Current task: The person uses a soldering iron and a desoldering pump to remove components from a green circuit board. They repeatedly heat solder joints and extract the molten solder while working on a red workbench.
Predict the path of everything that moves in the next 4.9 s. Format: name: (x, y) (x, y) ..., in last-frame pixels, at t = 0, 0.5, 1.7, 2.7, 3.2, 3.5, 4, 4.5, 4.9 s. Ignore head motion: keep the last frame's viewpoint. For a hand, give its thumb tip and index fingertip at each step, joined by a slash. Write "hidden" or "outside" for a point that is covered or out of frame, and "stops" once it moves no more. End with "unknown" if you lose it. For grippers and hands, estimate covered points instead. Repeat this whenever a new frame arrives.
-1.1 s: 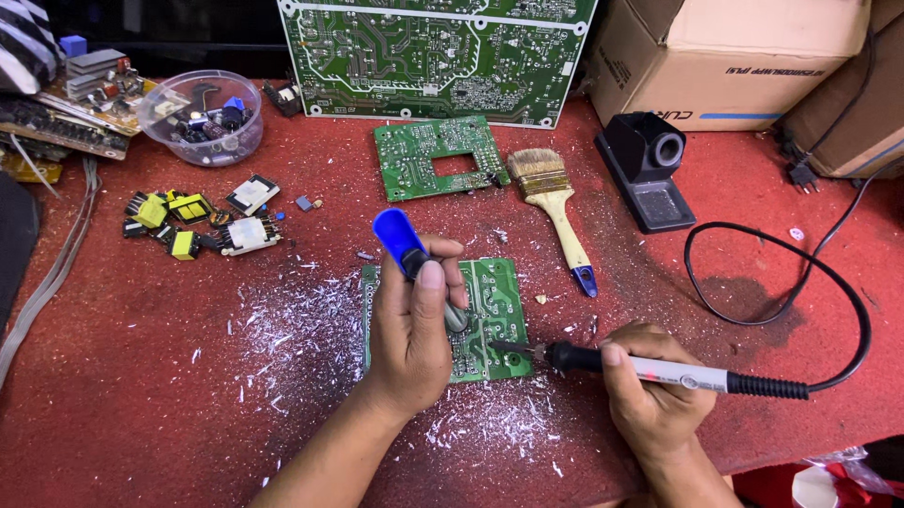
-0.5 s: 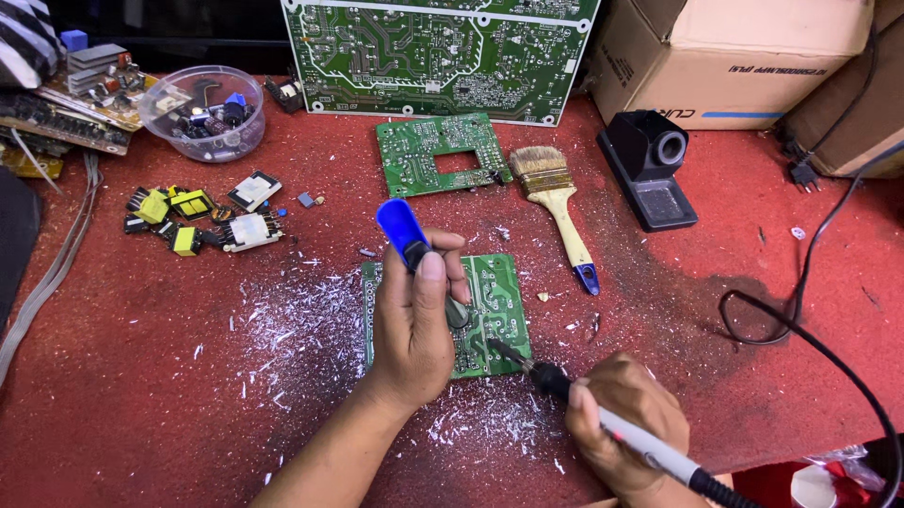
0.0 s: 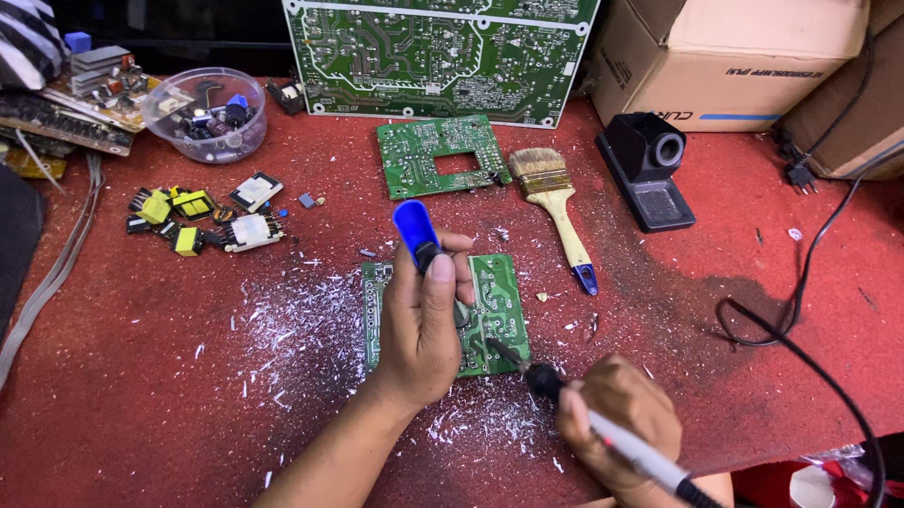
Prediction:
gray and black soldering iron: (603, 429) (617, 416) (642, 376) (638, 384) (631, 372) stops
blue desoldering pump: (428, 257) (436, 259) (425, 271) (284, 234) (372, 252) (399, 258) (404, 260) (407, 259) (413, 260)
left hand: (440, 263)/(467, 247) (448, 268)/(476, 251) (434, 278)/(456, 249) (274, 218)/(274, 199) (378, 252)/(399, 229) (406, 264)/(427, 239) (413, 264)/(437, 240) (415, 264)/(441, 240) (424, 266)/(449, 243)
right hand: (568, 386)/(583, 419) (581, 377)/(594, 406) (606, 345)/(613, 365) (602, 358)/(604, 359) (597, 348)/(600, 344) (592, 348)/(596, 347) (594, 348)/(596, 352) stops

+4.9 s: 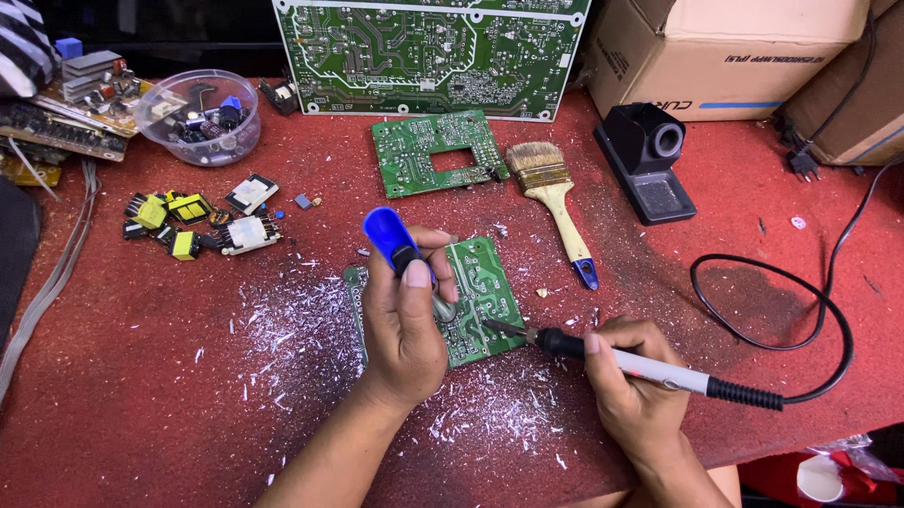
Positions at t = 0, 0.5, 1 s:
blue desoldering pump: (407, 261) (391, 263) (424, 270)
left hand: (418, 267)/(443, 243) (392, 266)/(416, 240) (450, 276)/(455, 248)

